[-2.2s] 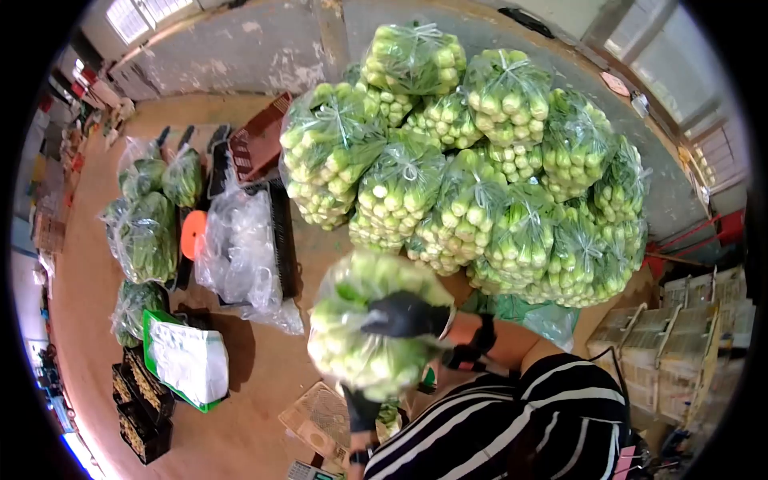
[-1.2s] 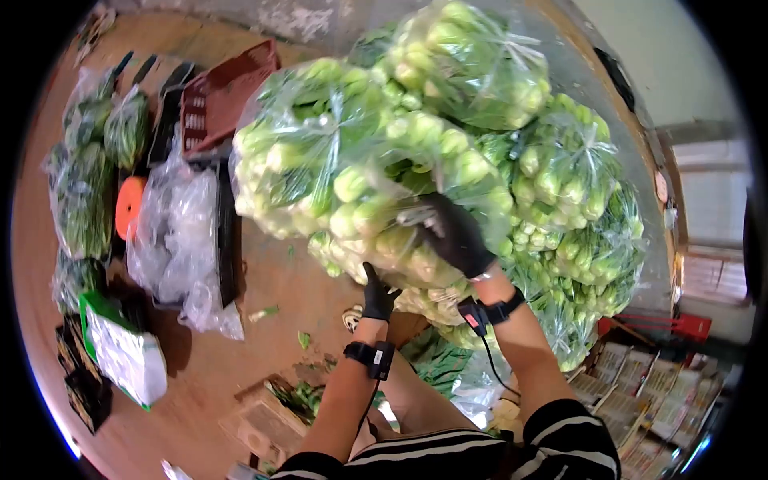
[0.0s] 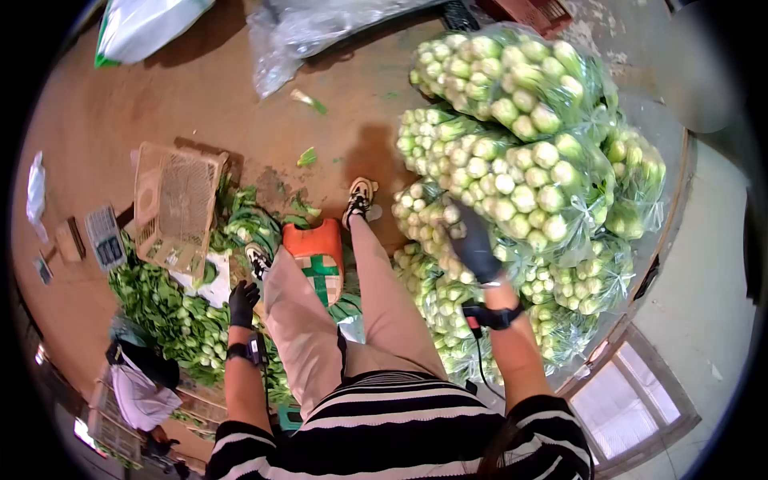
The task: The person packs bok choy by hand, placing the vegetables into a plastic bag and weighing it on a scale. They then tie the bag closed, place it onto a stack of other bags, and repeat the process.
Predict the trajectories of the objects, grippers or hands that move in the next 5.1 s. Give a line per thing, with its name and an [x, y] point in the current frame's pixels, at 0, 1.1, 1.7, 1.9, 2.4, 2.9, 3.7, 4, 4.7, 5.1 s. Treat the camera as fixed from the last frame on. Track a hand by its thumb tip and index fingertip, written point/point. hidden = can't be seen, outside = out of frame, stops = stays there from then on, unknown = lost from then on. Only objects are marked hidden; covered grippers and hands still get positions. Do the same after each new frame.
large clear plastic bag: hidden hidden hidden hidden hidden hidden [378, 336] [378, 336] [382, 321] [364, 394]
left hand: [241, 278]/[246, 276] [224, 281]/[232, 271] [201, 233]/[205, 223] [192, 253]/[194, 241] [185, 287]/[181, 274] [189, 286]/[189, 275] [244, 354]/[238, 353] [325, 345]/[326, 343] [356, 303]/[361, 302] [340, 377]/[338, 382]
right hand: [441, 221]/[448, 195] [259, 212]/[257, 198] [389, 168]/[405, 149] [404, 165]/[427, 153] [474, 164]/[497, 165] [523, 154]/[542, 148] [256, 251]/[247, 245] [272, 280]/[254, 277] [249, 310]/[240, 310] [302, 382]/[299, 378]

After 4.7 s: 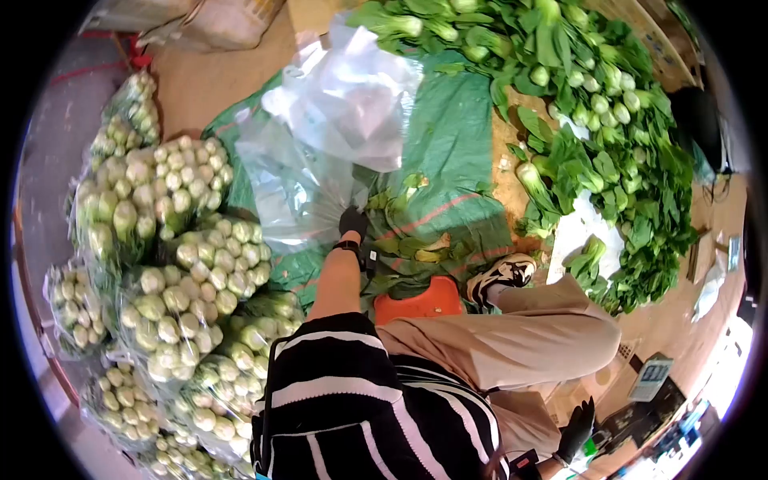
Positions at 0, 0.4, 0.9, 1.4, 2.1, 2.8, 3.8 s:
large clear plastic bag: [300, 180] [286, 187] [500, 333] [516, 351] [555, 354] [546, 395] [592, 348]
clear plastic bag: hidden [261, 237] [461, 302] [421, 188] [371, 159] [313, 128] [510, 432]
left hand: [366, 208]/[355, 203] [440, 281]/[442, 237] [511, 315]/[512, 299] [475, 211]/[470, 197] [475, 295]/[478, 285] [384, 131]/[373, 113] [644, 275]/[635, 283]
right hand: [579, 408]/[591, 397] [584, 384]/[589, 342] [534, 388]/[547, 371] [535, 411]/[549, 390] [591, 439]/[600, 428] [582, 443]/[594, 435] [615, 359]/[617, 344]

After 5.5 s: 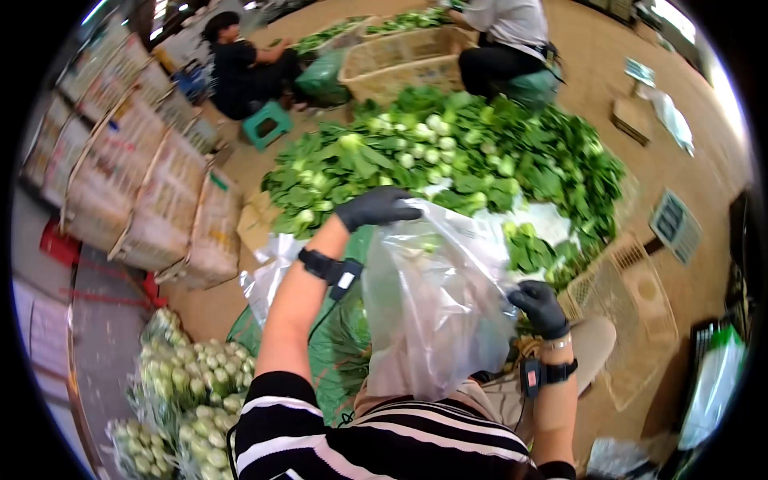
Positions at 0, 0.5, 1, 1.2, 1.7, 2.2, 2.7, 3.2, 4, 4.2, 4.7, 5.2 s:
large clear plastic bag: [434, 300] [473, 283] [496, 305] [489, 277] [528, 289] [557, 227] [543, 258] [490, 239] [445, 297] [411, 289] [424, 305] [413, 312]
left hand: [415, 209]/[409, 195] [501, 305]/[503, 297] [467, 310]/[470, 291] [381, 232]/[388, 229] [574, 245]/[575, 223] [498, 120]/[508, 107] [497, 238]/[493, 223] [433, 236]/[437, 223] [392, 238]/[411, 246] [339, 223]/[357, 223] [352, 260]/[345, 236] [435, 292]/[431, 288]
right hand: [516, 283]/[509, 280] [511, 311]/[515, 310] [584, 301]/[575, 298] [607, 313]/[601, 313] [578, 303]/[625, 256] [671, 260]/[671, 253] [617, 280]/[617, 267] [586, 241]/[591, 220] [447, 276]/[451, 268] [456, 283]/[458, 274] [490, 280]/[495, 277] [454, 288]/[456, 284]

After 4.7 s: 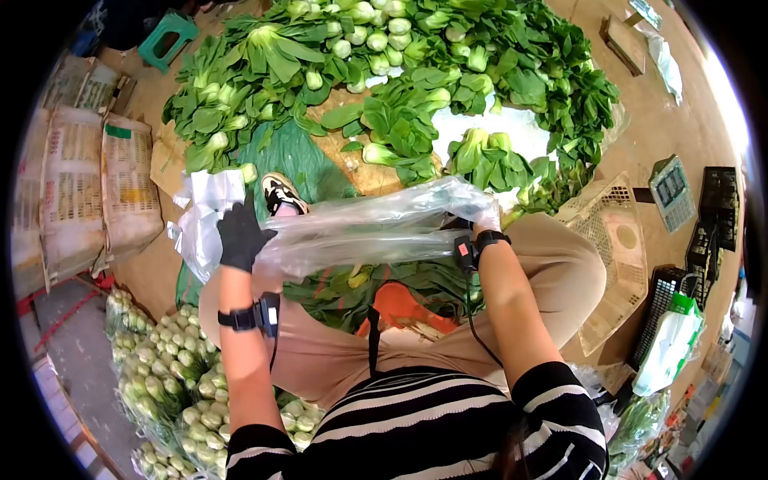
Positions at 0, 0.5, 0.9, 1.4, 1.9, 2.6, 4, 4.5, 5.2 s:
large clear plastic bag: [372, 228] [357, 224] [384, 224] [380, 212] [375, 220] [404, 182] stops
bunch of bok choy: [402, 126] [402, 126] [402, 126] [402, 126] [402, 126] [409, 119] [391, 146] [390, 94] [399, 234]
left hand: [270, 221]/[252, 191] [385, 221]/[380, 214] [393, 228]/[391, 223] [342, 202]/[334, 181] [389, 214]/[386, 202] [392, 124]/[404, 131] [385, 154]/[382, 151] [401, 125]/[376, 99] [411, 215]/[410, 220]
right hand: [454, 201]/[460, 194] [408, 208]/[409, 200] [403, 177]/[407, 172] [431, 204]/[435, 188] [351, 163]/[347, 157] [426, 111]/[423, 89] [390, 146]/[389, 113] [405, 106]/[419, 38] [426, 224]/[408, 221]

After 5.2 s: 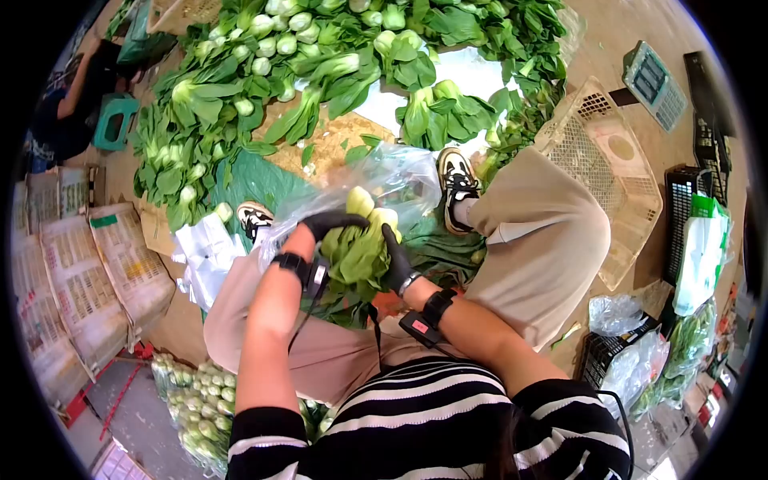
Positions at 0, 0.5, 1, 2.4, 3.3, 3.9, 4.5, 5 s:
bunch of bok choy: [360, 240] [376, 175] [379, 166] [379, 145] stops
bunch of bok choy: [444, 116] [444, 116] [444, 116] [424, 119] [413, 123] [432, 119] [460, 117] [390, 198]
left hand: [364, 218]/[370, 221] [375, 159]/[370, 123] [381, 158]/[371, 124] [407, 90]/[407, 80] [399, 94]/[401, 92] [418, 95]/[418, 87] [427, 83]/[429, 79] [346, 222]/[357, 198]
right hand: [382, 222]/[368, 223] [387, 184]/[396, 180] [389, 174]/[403, 190] [446, 91]/[466, 82] [447, 37]/[455, 35] [440, 100]/[457, 74] [457, 95]/[467, 69] [337, 202]/[337, 164]

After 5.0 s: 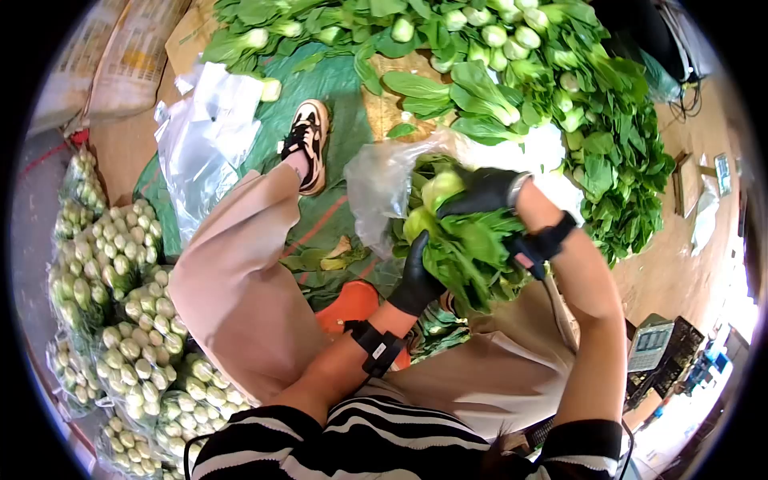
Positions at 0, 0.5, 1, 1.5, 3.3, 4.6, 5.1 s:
bunch of bok choy: [462, 238] [396, 199] [393, 204] [395, 182] [480, 151] stops
small bunch of bok choy: [495, 117] [495, 117] [495, 117] [495, 117] [509, 110] [557, 175] [546, 165]
head of bok choy: [484, 94] [484, 94] [484, 94] [484, 94] [494, 68] [481, 70] [531, 140]
left hand: [426, 229]/[453, 219] [378, 198]/[374, 192] [387, 197]/[371, 190] [350, 155]/[326, 136] [496, 96]/[513, 86] [492, 90]/[502, 83] [541, 132]/[539, 124]
right hand: [448, 211]/[461, 170] [381, 181]/[387, 157] [372, 189]/[376, 166] [372, 194]/[360, 167] [508, 109]/[509, 116] [562, 164]/[556, 165] [542, 160]/[548, 157]

